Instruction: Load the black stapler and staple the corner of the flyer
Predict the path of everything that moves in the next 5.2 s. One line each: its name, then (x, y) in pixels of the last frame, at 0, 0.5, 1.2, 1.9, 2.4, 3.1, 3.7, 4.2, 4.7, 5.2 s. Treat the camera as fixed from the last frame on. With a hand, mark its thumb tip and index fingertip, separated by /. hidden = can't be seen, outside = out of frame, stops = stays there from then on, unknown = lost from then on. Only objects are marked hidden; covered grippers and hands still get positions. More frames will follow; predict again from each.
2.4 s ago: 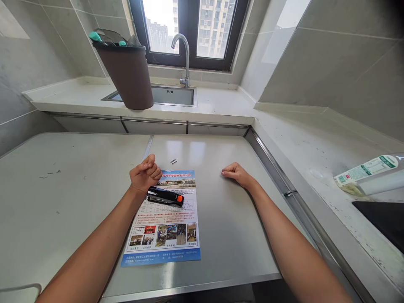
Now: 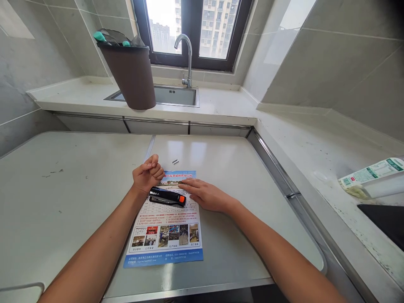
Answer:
black stapler with orange button: (167, 197) (192, 192) (199, 191) (201, 189) (203, 177) (203, 178) (203, 178) (203, 178) (204, 175) (199, 175)
blue and white printed flyer: (166, 216) (193, 208) (202, 206) (209, 205) (210, 204) stops
left hand: (154, 166)/(149, 167) (156, 167)/(152, 168) (159, 168)/(157, 170) (179, 170)/(179, 172) (179, 173)/(184, 171) (182, 177)/(190, 176) (187, 184)/(191, 178) (188, 184)/(190, 177) (182, 171)/(182, 156) (176, 162)/(187, 166)
right hand: (192, 196)/(178, 187) (208, 185)/(201, 188) (206, 182)/(197, 179) (201, 195)/(198, 187) (204, 180)/(201, 171) (216, 170)/(212, 171) (217, 177)/(211, 174) (216, 171)/(211, 170) (210, 177)/(205, 170) (207, 179)/(197, 178)

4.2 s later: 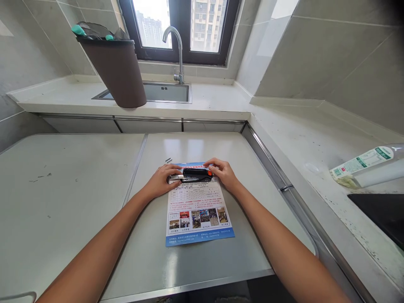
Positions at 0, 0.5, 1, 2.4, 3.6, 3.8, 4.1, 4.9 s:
black stapler with orange button: (196, 175) (196, 172) (191, 173) (204, 164) (202, 169) stops
left hand: (181, 182)/(183, 175) (174, 169)/(174, 155) (167, 161)/(179, 164) (166, 163)/(174, 161) (179, 177)/(184, 170) (182, 185)/(185, 179) (182, 188)/(185, 180) (166, 168)/(168, 167)
right hand: (208, 168)/(204, 167) (203, 174)/(197, 168) (200, 176)/(189, 176) (207, 169)/(207, 163) (195, 176)/(194, 167) (186, 189)/(180, 184) (190, 185)/(183, 184) (228, 159)/(227, 159)

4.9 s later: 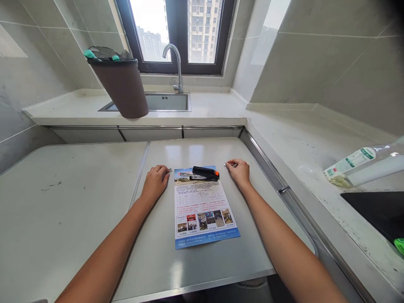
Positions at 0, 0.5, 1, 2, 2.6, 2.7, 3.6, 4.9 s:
black stapler with orange button: (205, 173) (205, 173) (205, 173) (200, 174) (194, 181) stops
short strip of staples: (169, 170) (165, 171) (162, 166) (155, 163) hidden hidden hidden hidden
left hand: (168, 174)/(169, 173) (164, 174)/(168, 172) (166, 174)/(167, 173) (168, 173)/(170, 180) (175, 180)/(182, 181) (176, 181)/(183, 181) (179, 184)/(183, 184) (175, 184)/(179, 186)
right hand: (227, 163)/(226, 164) (231, 163)/(230, 163) (230, 164)/(228, 164) (204, 173)/(201, 169) (200, 186)/(194, 177) stops

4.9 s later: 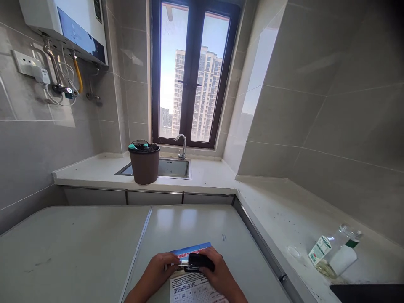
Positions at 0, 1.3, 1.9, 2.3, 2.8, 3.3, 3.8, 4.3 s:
black stapler with orange button: (199, 262) (201, 265) (198, 269) (196, 272) (189, 288) (227, 241) (221, 243) (219, 252)
blue and white printed flyer: (195, 284) (195, 284) (195, 284) (195, 284) (195, 284) (206, 296) (199, 296) (190, 285)
left hand: (178, 265)/(181, 268) (180, 269)/(183, 271) (183, 273)/(185, 275) (181, 280)/(181, 263) outside/(186, 271) (183, 263)/(185, 267) (175, 259)/(183, 253) (170, 247)/(173, 247)
right hand: (203, 269)/(199, 254) (204, 271)/(201, 256) (200, 275)/(198, 260) (198, 279)/(196, 265) (192, 295)/(189, 281) (226, 243)/(227, 236) (222, 246)/(222, 237) (220, 256)/(213, 246)

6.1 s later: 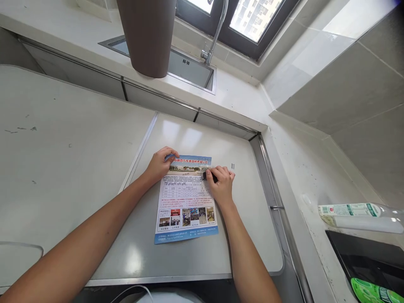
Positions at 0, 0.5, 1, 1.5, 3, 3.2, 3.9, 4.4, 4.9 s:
black stapler with orange button: (213, 175) (213, 175) (213, 176) (213, 176) (213, 176) (213, 176) (215, 175) (215, 177) (227, 167)
right hand: (208, 170)/(207, 175) (209, 169)/(207, 176) (207, 170)/(206, 175) (207, 170)/(206, 176) (209, 169)/(208, 180) (208, 170)/(206, 179) (207, 171)/(203, 169) (208, 177)/(207, 172) (229, 169)/(230, 166)

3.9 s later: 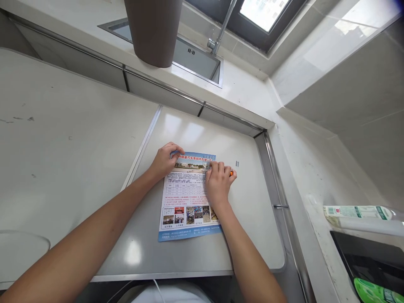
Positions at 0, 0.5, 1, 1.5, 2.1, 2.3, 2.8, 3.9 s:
black stapler with orange button: (220, 173) (220, 174) (232, 164) (186, 178) (188, 182) stops
right hand: (212, 168)/(208, 165) (213, 174)/(213, 169) (235, 167)/(236, 164) (188, 184)/(189, 179) (195, 177)/(196, 175) (224, 171)/(221, 169) (225, 169)/(221, 169) (221, 169)/(219, 168)

